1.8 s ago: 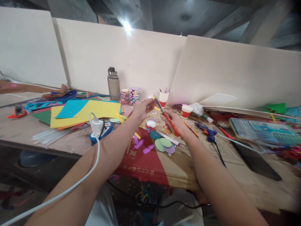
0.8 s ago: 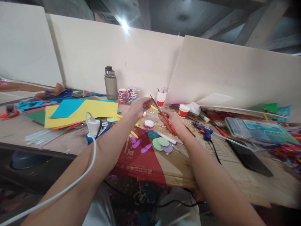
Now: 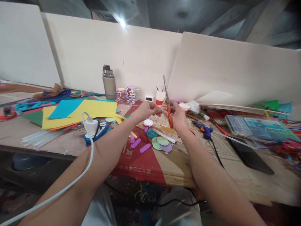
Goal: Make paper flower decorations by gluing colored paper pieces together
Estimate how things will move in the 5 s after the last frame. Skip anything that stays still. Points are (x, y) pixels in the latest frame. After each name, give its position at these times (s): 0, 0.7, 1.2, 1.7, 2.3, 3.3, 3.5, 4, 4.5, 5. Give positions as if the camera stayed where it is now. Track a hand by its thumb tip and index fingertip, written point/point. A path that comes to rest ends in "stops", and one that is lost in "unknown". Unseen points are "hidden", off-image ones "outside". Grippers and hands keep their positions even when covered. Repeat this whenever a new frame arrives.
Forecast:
scissors with red and yellow handles: (168, 104) (176, 105) (173, 106) (165, 115) (163, 117) stops
small yellow paper strip: (160, 108) (163, 105) (161, 105) (146, 99) (144, 98) stops
left hand: (164, 111)/(162, 113) (165, 106)/(162, 108) (162, 105)/(160, 107) (144, 97)/(144, 98) (143, 98)/(142, 99) stops
right hand: (163, 111)/(167, 101) (166, 107)/(172, 105) (164, 108)/(169, 105) (157, 116)/(160, 118) (155, 118)/(161, 123) stops

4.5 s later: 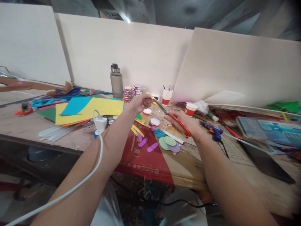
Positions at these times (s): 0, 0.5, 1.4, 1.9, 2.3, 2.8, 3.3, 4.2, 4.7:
scissors with red and yellow handles: (171, 116) (170, 116) (171, 115) (169, 117) (170, 116) (170, 116) (170, 116) (176, 109) (179, 105)
small yellow paper strip: (150, 95) (151, 96) (151, 95) (150, 95) (150, 96) (150, 96) (150, 96) (153, 98) (169, 115)
left hand: (150, 97)/(150, 97) (150, 96)/(149, 97) (150, 96)/(149, 97) (150, 96)/(149, 97) (150, 96)/(149, 97) (151, 97)/(149, 97) (151, 96)/(150, 97) (154, 98)/(153, 99) (170, 117)/(170, 118)

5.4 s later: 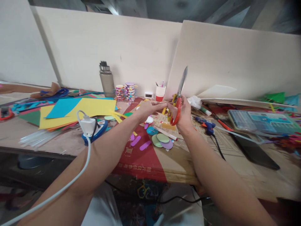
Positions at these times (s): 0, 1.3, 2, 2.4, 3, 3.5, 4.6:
scissors with red and yellow handles: (179, 98) (164, 111) (164, 112) (165, 112) (167, 118) hidden (163, 115)
small yellow paper strip: (165, 110) (150, 99) (150, 100) (150, 100) (154, 101) (161, 109) (158, 106)
left hand: (168, 106)/(167, 110) (151, 102)/(149, 103) (151, 104)/(150, 104) (150, 103)/(149, 104) (158, 103)/(156, 104) (165, 108)/(160, 109) (160, 104)/(155, 106)
right hand: (167, 101)/(173, 95) (158, 113)/(159, 115) (158, 115)/(163, 120) (157, 114)/(162, 119) (166, 118)/(167, 117) unknown

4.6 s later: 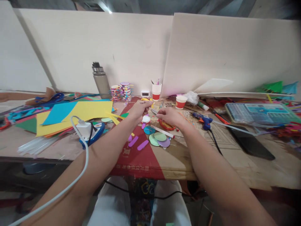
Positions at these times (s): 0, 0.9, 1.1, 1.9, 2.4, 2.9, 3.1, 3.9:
small yellow paper strip: (153, 105) (154, 106) (155, 107) (153, 121) stops
white disc with purple petals: (146, 119) (146, 119) (146, 119) (146, 119) (145, 120) (144, 119) (146, 111) (140, 95)
left hand: (155, 103)/(150, 105) (157, 104)/(153, 107) (159, 105)/(155, 109) (146, 119)/(142, 120) (147, 122)/(143, 120) (144, 119)/(143, 113) (148, 112)/(146, 108) (143, 94)/(139, 93)
right hand: (156, 116)/(159, 119) (156, 108)/(154, 109) (155, 109)/(155, 110) (157, 123)/(155, 125) (154, 121)/(154, 125) (155, 116)/(154, 118) (151, 112)/(151, 114) (156, 116)/(156, 117)

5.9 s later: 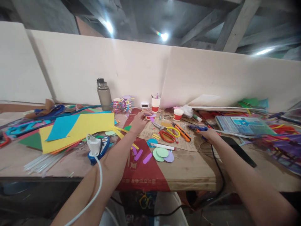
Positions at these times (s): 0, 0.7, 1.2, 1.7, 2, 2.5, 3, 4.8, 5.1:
white disc with purple petals: (149, 117) (146, 115) (149, 116) (149, 116) (149, 116) (149, 116) (149, 116) (142, 110) (139, 110)
blue hot glue gun: (199, 129) (174, 113) (174, 115) (174, 115) (174, 116) (174, 115) (173, 116) (198, 127) (196, 129)
left hand: (152, 120)/(151, 116) (150, 117)/(149, 114) (152, 118)/(152, 116) (152, 118)/(152, 116) (152, 118)/(152, 116) (152, 118)/(152, 116) (152, 117)/(152, 117) (145, 111)/(142, 109) (142, 110)/(139, 108)
right hand: (198, 132)/(198, 130) (171, 121)/(172, 119) (172, 124)/(171, 120) (172, 124)/(171, 119) (171, 124)/(171, 119) (172, 124)/(171, 120) (173, 124)/(171, 120) (196, 129)/(198, 129) (194, 125)/(199, 125)

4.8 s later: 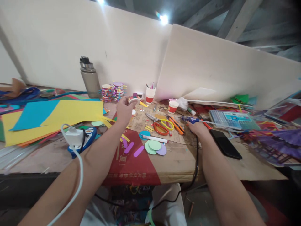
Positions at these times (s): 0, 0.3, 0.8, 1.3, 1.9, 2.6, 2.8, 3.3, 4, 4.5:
small yellow paper strip: (149, 129) (149, 129) (149, 129) (149, 129) (149, 129) (149, 129) (149, 129) (149, 129) (155, 122) (155, 120)
white disc with purple petals: (135, 100) (131, 99) (134, 100) (137, 101) (140, 104) (141, 105) stops
left hand: (137, 101)/(134, 98) (135, 100)/(131, 97) (137, 102)/(134, 99) (139, 103)/(137, 100) (143, 106)/(141, 103) (144, 107)/(142, 104) stops
right hand: (189, 122)/(192, 123) (188, 119)/(193, 119) (151, 129)/(151, 129) (151, 127)/(150, 127) (152, 126)/(149, 126) (150, 124)/(148, 124) (149, 124)/(150, 125) (150, 124)/(151, 125) (151, 123)/(150, 124) (153, 121)/(150, 122)

